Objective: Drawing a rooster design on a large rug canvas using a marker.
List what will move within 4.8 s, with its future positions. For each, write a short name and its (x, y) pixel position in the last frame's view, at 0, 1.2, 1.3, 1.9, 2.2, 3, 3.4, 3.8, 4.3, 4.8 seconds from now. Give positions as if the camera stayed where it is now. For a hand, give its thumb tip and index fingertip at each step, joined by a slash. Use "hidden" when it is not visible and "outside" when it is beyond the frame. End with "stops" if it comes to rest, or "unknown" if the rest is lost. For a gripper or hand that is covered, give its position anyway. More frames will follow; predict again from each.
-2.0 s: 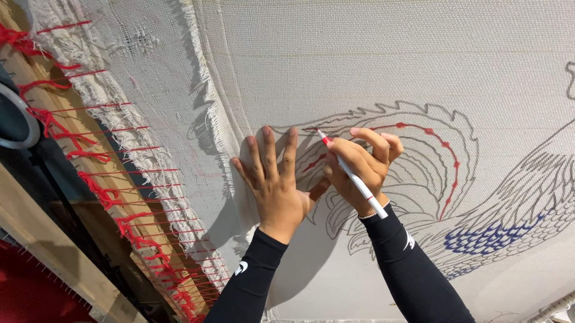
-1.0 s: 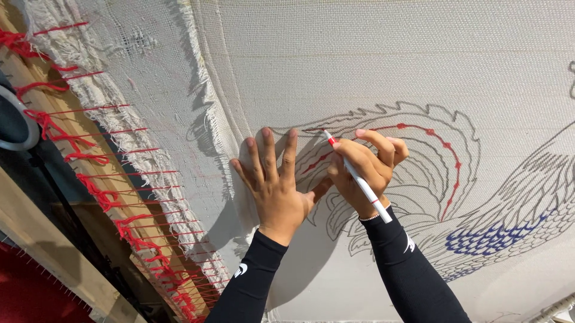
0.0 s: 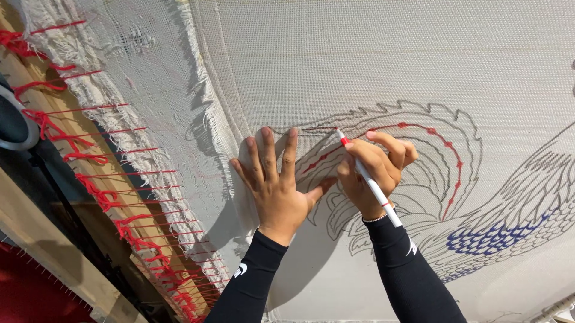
white marker with red collar: (368, 179) (383, 178) (382, 178) (391, 179) (391, 180) (381, 179) (373, 180) (373, 182) (368, 182) (378, 189)
right hand: (345, 153)/(349, 146) (364, 150)/(366, 147) (363, 148)/(366, 145) (373, 149)/(375, 144) (372, 149)/(376, 144) (361, 151)/(364, 148) (351, 154)/(355, 148) (349, 155)/(353, 149) (343, 156)/(347, 150) (355, 156)/(359, 155)

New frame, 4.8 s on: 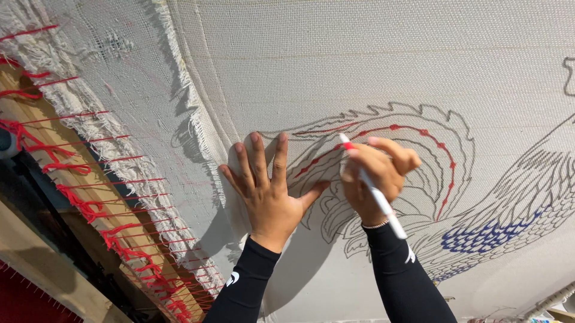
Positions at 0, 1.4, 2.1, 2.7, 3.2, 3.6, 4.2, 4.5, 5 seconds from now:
white marker with red collar: (372, 187) (370, 217) (356, 210) (354, 213) (351, 214) (350, 215) (346, 218) stops
left hand: (327, 186)/(283, 139) (291, 201)/(259, 172) (287, 203)/(255, 176) stops
right hand: (349, 154)/(352, 152) (347, 197)/(350, 193) (335, 193)/(338, 187) (332, 195)/(336, 190) (324, 206)/(333, 192) (322, 207)/(332, 192) (318, 210)/(327, 197) stops

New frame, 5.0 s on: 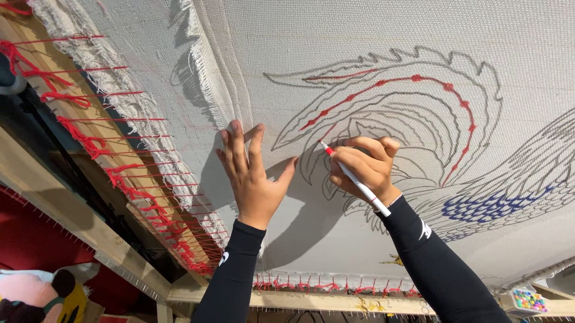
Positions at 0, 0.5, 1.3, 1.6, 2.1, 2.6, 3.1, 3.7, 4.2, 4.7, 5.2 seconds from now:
right hand: (326, 168)/(338, 155) (324, 170)/(337, 157) (327, 166)/(339, 156) (326, 167)/(339, 156) (334, 159)/(341, 155) (327, 168)/(340, 157) (324, 171)/(336, 157) (328, 164)/(338, 157) (322, 167)/(335, 156) (320, 170)/(332, 159) (320, 171)/(329, 162)

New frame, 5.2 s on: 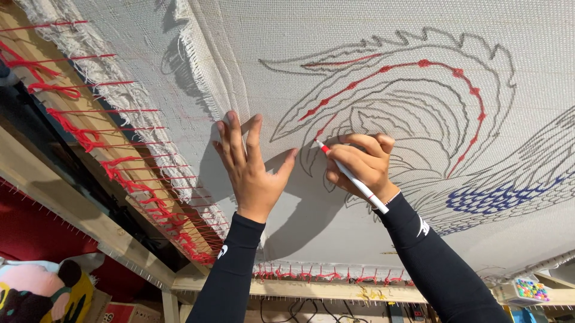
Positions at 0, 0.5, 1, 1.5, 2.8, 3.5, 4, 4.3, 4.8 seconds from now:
right hand: (323, 163)/(333, 154) (323, 167)/(331, 157) (325, 164)/(329, 159) (324, 167)/(326, 161) (325, 163)/(326, 160) (317, 169)/(328, 159) (316, 174)/(325, 157) (317, 176)/(325, 158) (320, 172)/(324, 161)

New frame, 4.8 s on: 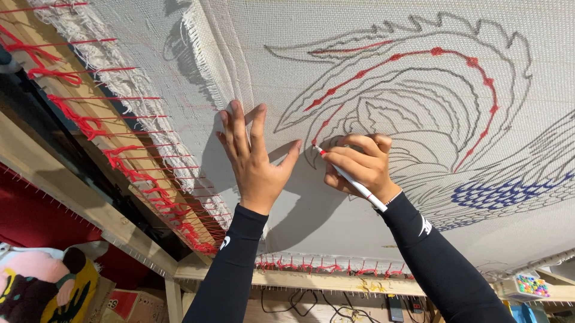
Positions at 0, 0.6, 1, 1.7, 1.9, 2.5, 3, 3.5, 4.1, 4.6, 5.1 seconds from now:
white marker with red collar: (350, 178) (351, 177) (350, 180) (351, 187) (349, 188) (349, 184) (349, 183) (348, 182) (357, 190) (488, 234) (477, 227)
left hand: (299, 140)/(261, 106) (299, 141)/(261, 107) (301, 140)/(263, 106) (300, 141)/(263, 106) (300, 141)/(263, 105) (301, 139)/(264, 103) (301, 138)/(264, 103) (302, 138)/(265, 101) (301, 142)/(265, 105) (318, 177)/(287, 145) (323, 180)/(291, 141)
right hand: (326, 167)/(329, 156) (326, 164)/(331, 153) (326, 168)/(330, 158) (333, 173)/(330, 166) (332, 174)/(327, 164) (331, 170)/(328, 164) (331, 172)/(328, 167) (328, 175)/(328, 168) (336, 184)/(336, 175) (463, 210)/(468, 202) (455, 203)/(461, 194)

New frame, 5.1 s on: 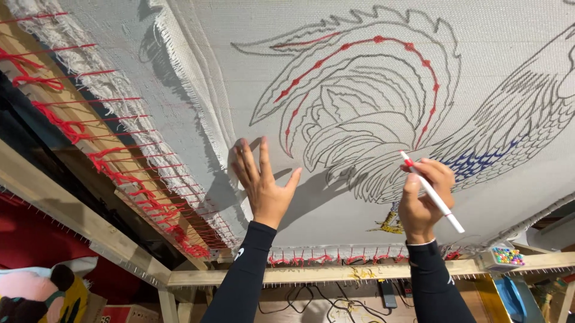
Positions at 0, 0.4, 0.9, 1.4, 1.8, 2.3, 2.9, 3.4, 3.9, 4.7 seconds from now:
white marker with red collar: (432, 192) (392, 178) (370, 176) (364, 177) (365, 176) (363, 176) (358, 178) stops
right hand: (412, 174)/(416, 165) (374, 164)/(378, 153) (355, 165)/(358, 156) (351, 164)/(353, 154) (349, 164)/(351, 154) (346, 164)/(348, 155) (343, 167)/(345, 156) (341, 167)/(343, 157) stops

